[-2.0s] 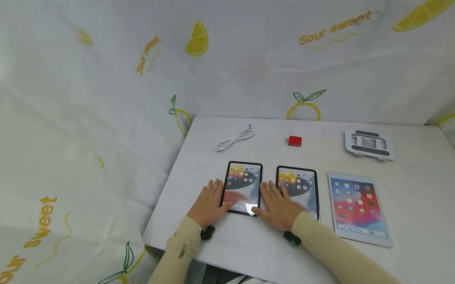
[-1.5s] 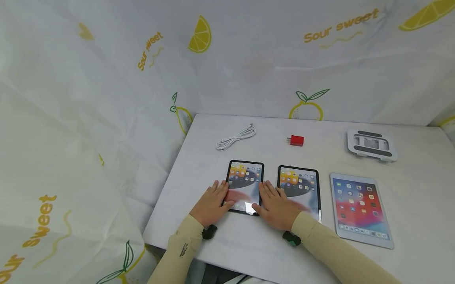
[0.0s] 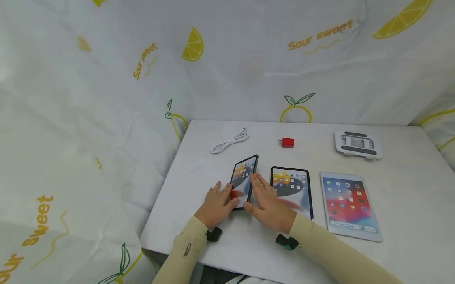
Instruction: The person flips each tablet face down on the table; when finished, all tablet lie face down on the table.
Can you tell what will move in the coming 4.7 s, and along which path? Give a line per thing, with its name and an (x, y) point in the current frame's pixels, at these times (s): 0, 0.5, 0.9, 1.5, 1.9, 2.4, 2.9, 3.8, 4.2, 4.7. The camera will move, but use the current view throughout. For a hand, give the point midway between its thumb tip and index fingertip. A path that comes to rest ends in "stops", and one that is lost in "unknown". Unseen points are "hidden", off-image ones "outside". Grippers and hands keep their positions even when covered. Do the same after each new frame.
gray tablet with black bezel: (242, 183) (245, 179) (242, 182) (239, 183) (231, 183) (225, 185) (225, 190) stops
left hand: (240, 192) (246, 191) (246, 190) (239, 190) (224, 186) (212, 190) (217, 197) (247, 194) (272, 201) (281, 205)

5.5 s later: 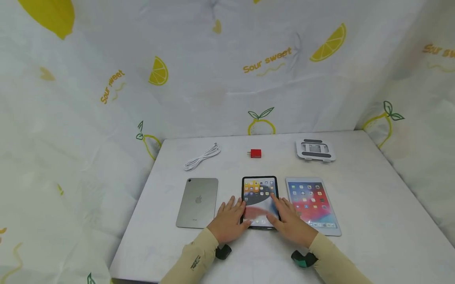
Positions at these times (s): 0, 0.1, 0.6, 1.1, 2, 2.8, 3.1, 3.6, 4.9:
gray tablet with black bezel: (260, 202) (260, 200) (261, 198) (256, 200) (250, 205) stops
left hand: (253, 212) (254, 212) (264, 210) (254, 199) (235, 206) (252, 201) (262, 205) (278, 213) (301, 222)
right hand: (273, 205) (274, 204) (267, 200) (258, 205) (264, 208) (316, 202) (328, 206) (333, 211) (334, 209)

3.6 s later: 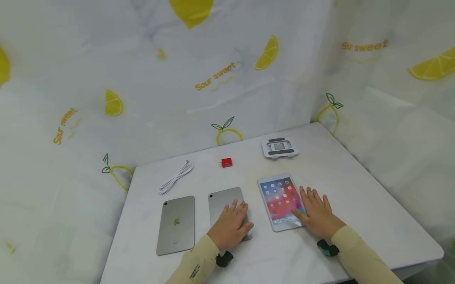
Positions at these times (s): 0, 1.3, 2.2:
left hand: (255, 215) (277, 218) (278, 218)
right hand: (302, 201) (303, 199) (296, 190)

